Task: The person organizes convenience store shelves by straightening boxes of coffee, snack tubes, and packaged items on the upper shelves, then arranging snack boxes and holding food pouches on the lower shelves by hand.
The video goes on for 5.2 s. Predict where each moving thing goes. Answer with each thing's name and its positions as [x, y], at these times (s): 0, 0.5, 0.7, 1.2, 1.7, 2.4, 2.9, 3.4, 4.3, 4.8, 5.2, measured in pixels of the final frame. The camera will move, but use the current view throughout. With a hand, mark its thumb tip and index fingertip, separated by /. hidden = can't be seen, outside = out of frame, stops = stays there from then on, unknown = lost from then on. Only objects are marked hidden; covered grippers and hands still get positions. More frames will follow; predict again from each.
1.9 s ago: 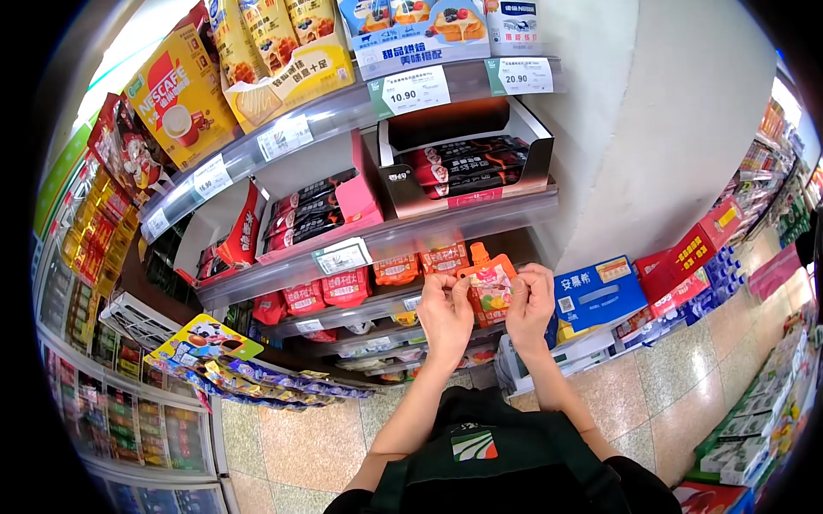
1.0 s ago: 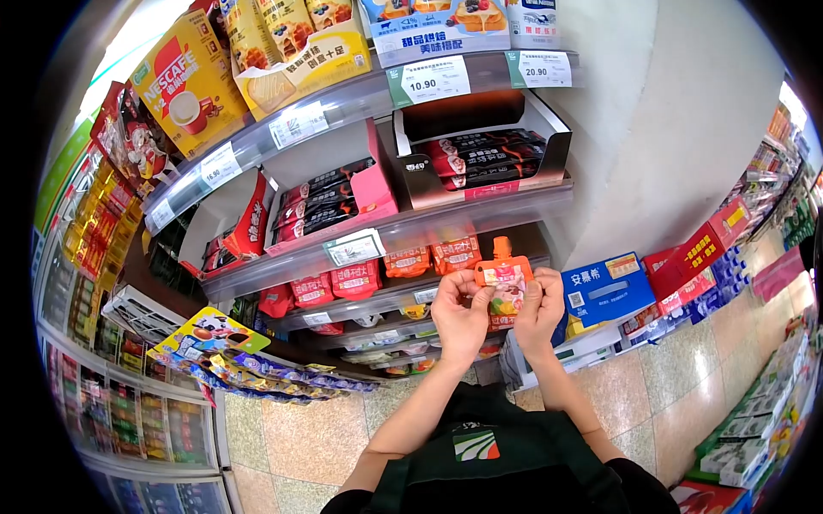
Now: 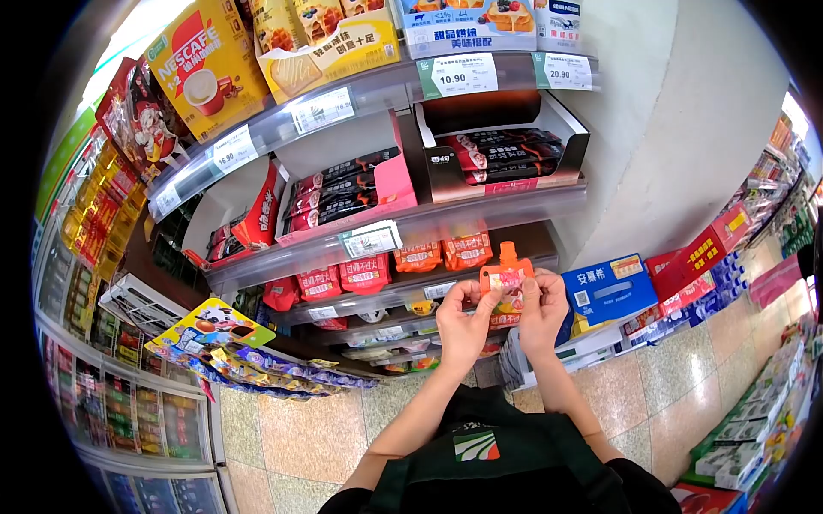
orange spouted pouch: [507, 288] [513, 283] [513, 283] [517, 236] stops
orange spouted pouch: [467, 249] [467, 249] [467, 249] [467, 249] [467, 249] [475, 250] [469, 248] [441, 288] [439, 306] [442, 304] [454, 287]
left hand: [494, 289]/[483, 293] [494, 280]/[486, 289] [495, 274]/[494, 286] [496, 209]/[490, 205] [498, 217]/[487, 208] [458, 236]/[444, 232] [442, 217]/[432, 212] [433, 288]/[424, 300] [453, 361]/[435, 353] [447, 354]/[439, 351] [435, 338]/[432, 334]
right hand: [529, 279]/[530, 284] [539, 276]/[542, 282] [538, 272]/[536, 278] [540, 212]/[539, 205] [536, 232]/[538, 215] [490, 242]/[498, 231] [491, 250]/[496, 245] [465, 297]/[481, 294] [483, 313]/[480, 302] [484, 309]/[480, 301] [504, 294]/[498, 289]

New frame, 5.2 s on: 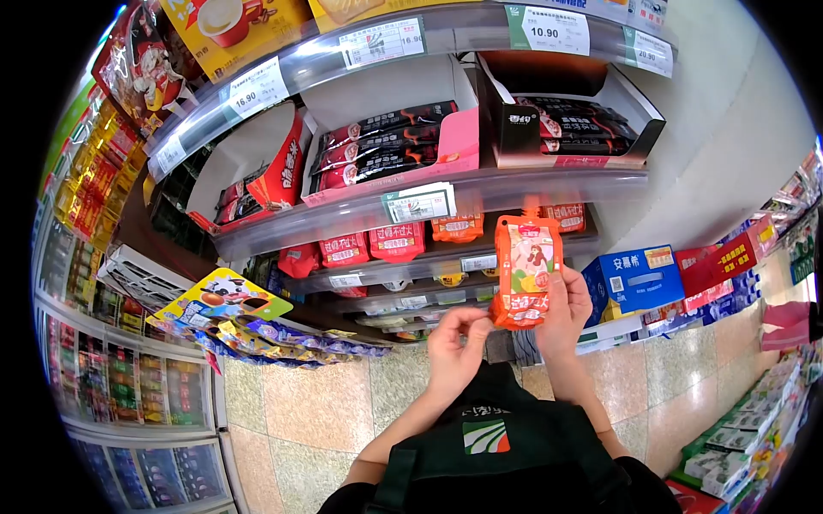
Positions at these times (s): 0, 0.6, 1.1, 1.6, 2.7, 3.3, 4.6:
orange spouted pouch: [527, 270] [520, 277] [502, 289] [501, 295] [528, 222] stops
left hand: [480, 319]/[475, 314] [500, 329]/[488, 330] [498, 312]/[493, 310] [476, 303]/[490, 313] [511, 225]/[495, 229] [510, 231]/[496, 223] [515, 230]/[504, 222]
right hand: [556, 277]/[550, 270] [548, 280]/[542, 275] [534, 296]/[534, 285] [532, 328]/[540, 327] [549, 222]/[556, 217] [577, 200]/[582, 187] [570, 215]/[571, 191]

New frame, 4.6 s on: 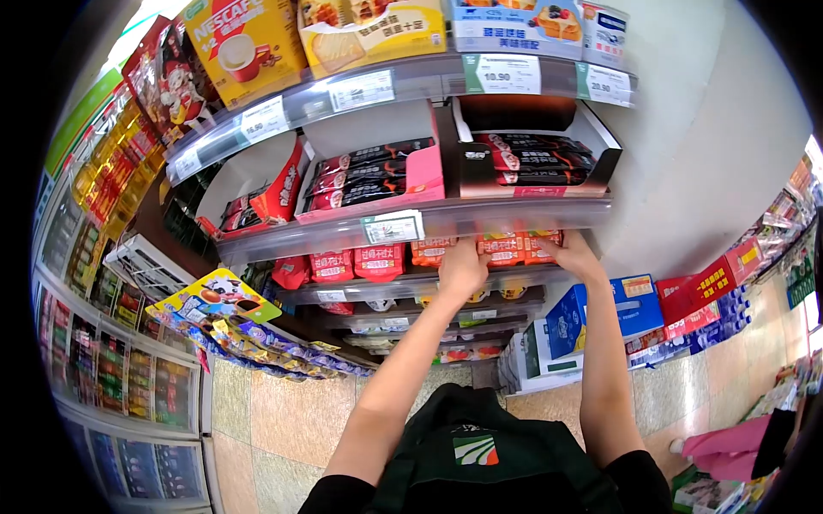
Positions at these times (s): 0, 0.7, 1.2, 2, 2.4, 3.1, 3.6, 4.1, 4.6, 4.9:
orange spouted pouch: [431, 251] [437, 255] [434, 287] [435, 313] [436, 307] [456, 255] [456, 257] [458, 254] [451, 255] [448, 254]
left hand: [487, 257]/[479, 249] [425, 243]/[414, 240] [421, 287]/[413, 295] [425, 305]/[415, 318] [401, 268]/[412, 290] [440, 215]/[437, 207] [435, 225]/[432, 223] [444, 258]/[430, 259] [430, 258]/[426, 251] [437, 267]/[426, 264]
right hand: [541, 243]/[544, 221] [454, 238]/[458, 236] [457, 285]/[463, 282] [462, 285]/[464, 297] [459, 279]/[467, 287] [549, 220]/[559, 203] [542, 219]/[547, 211] [481, 264]/[489, 237] [487, 259]/[490, 236] [477, 263]/[480, 242]

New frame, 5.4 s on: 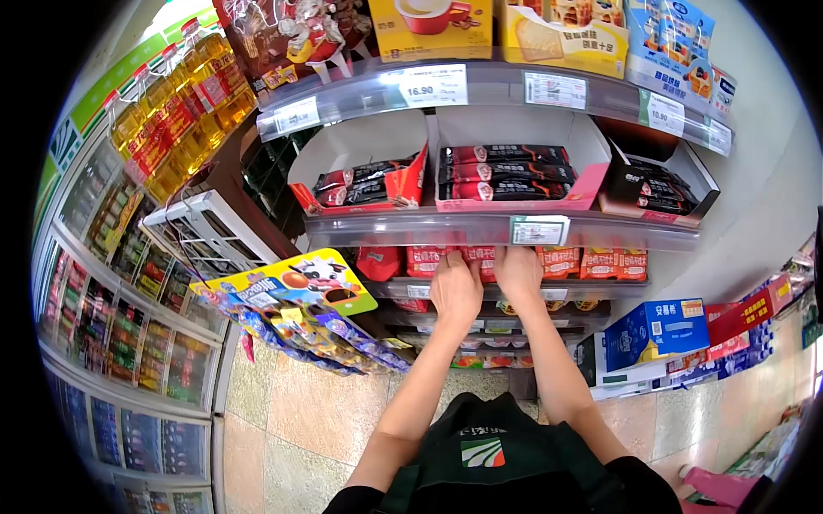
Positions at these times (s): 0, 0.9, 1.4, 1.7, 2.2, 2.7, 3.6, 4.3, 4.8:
pink spouted pouch with white cap: [482, 262] [431, 313] [451, 302] [491, 302] [487, 311] [492, 303] [508, 258] stops
left hand: [473, 262]/[458, 259] [413, 296]/[408, 282] [441, 288]/[422, 268] [473, 291]/[456, 296] [458, 285]/[458, 301] [500, 314]/[466, 293] [495, 228]/[487, 220] [489, 261]/[479, 247] [489, 250]/[484, 249]
right hand: [499, 245]/[507, 248] [483, 248]/[474, 238] [489, 269]/[493, 248] [511, 291]/[512, 281] [509, 299]/[512, 297] [511, 274]/[511, 274] [538, 267]/[543, 253] [520, 267]/[533, 248] [525, 265]/[533, 255]

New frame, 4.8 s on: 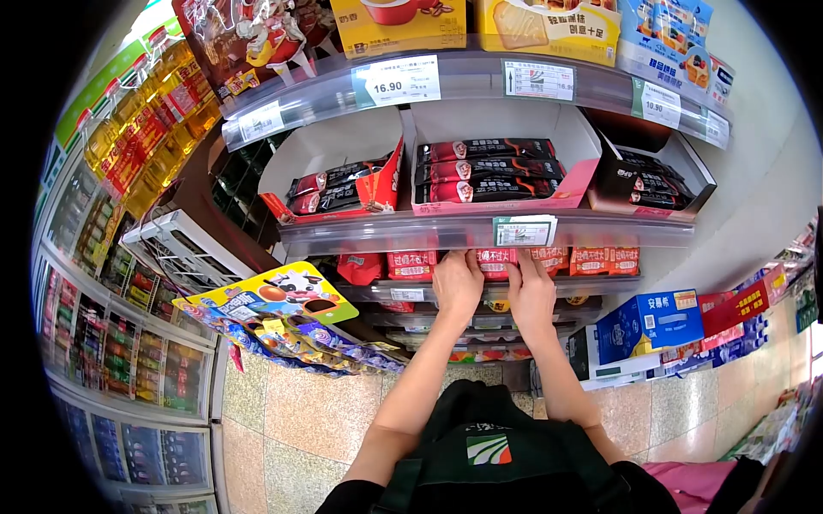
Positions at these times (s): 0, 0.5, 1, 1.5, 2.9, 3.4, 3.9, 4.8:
pink spouted pouch with white cap: [411, 265] [411, 265] [411, 265] [411, 265] [441, 279] [441, 317] [431, 320] [442, 264]
left hand: [472, 250]/[468, 249] [477, 256]/[473, 254] [476, 256]/[471, 259] [476, 257]/[470, 258] [424, 280]/[414, 281] [423, 302]/[426, 304] [416, 323]/[405, 332] [420, 235]/[418, 230]
right hand: [511, 264]/[518, 254] [561, 262]/[569, 257] [560, 259]/[571, 243] [558, 254]/[574, 254] [465, 273]/[472, 262] [463, 280]/[472, 272] [438, 282]/[436, 293] [483, 287]/[490, 271]

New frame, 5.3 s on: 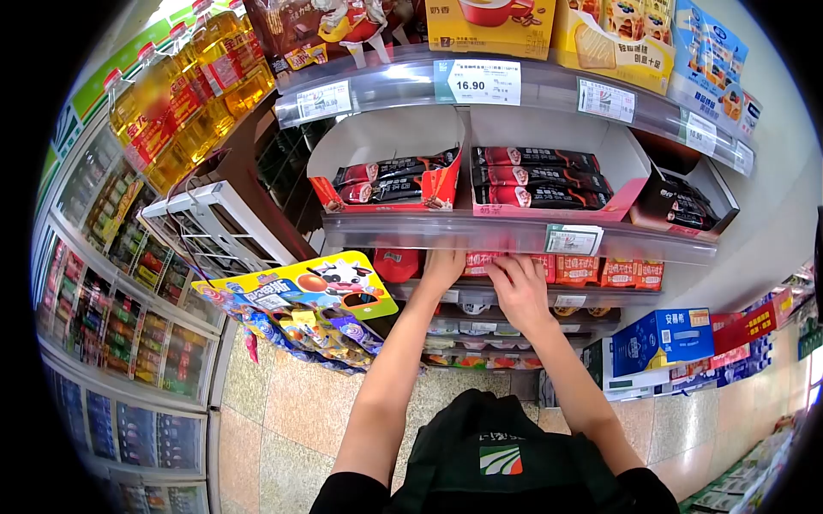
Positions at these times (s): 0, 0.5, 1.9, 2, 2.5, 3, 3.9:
pink spouted pouch with white cap: [397, 263] [397, 263] [477, 339] [469, 338] [494, 373] [507, 382] [496, 363]
left hand: [461, 233]/[461, 232] [459, 247]/[455, 236] [497, 392]/[426, 354] [437, 353]/[440, 328] [465, 364]/[504, 371] [476, 385]/[503, 393] [476, 351]/[470, 355]
right hand: [500, 282]/[493, 266] [497, 293]/[494, 280] [487, 310]/[483, 299] [479, 324]/[484, 304] [506, 320]/[503, 323] [516, 353]/[517, 339] [493, 337]/[496, 324]

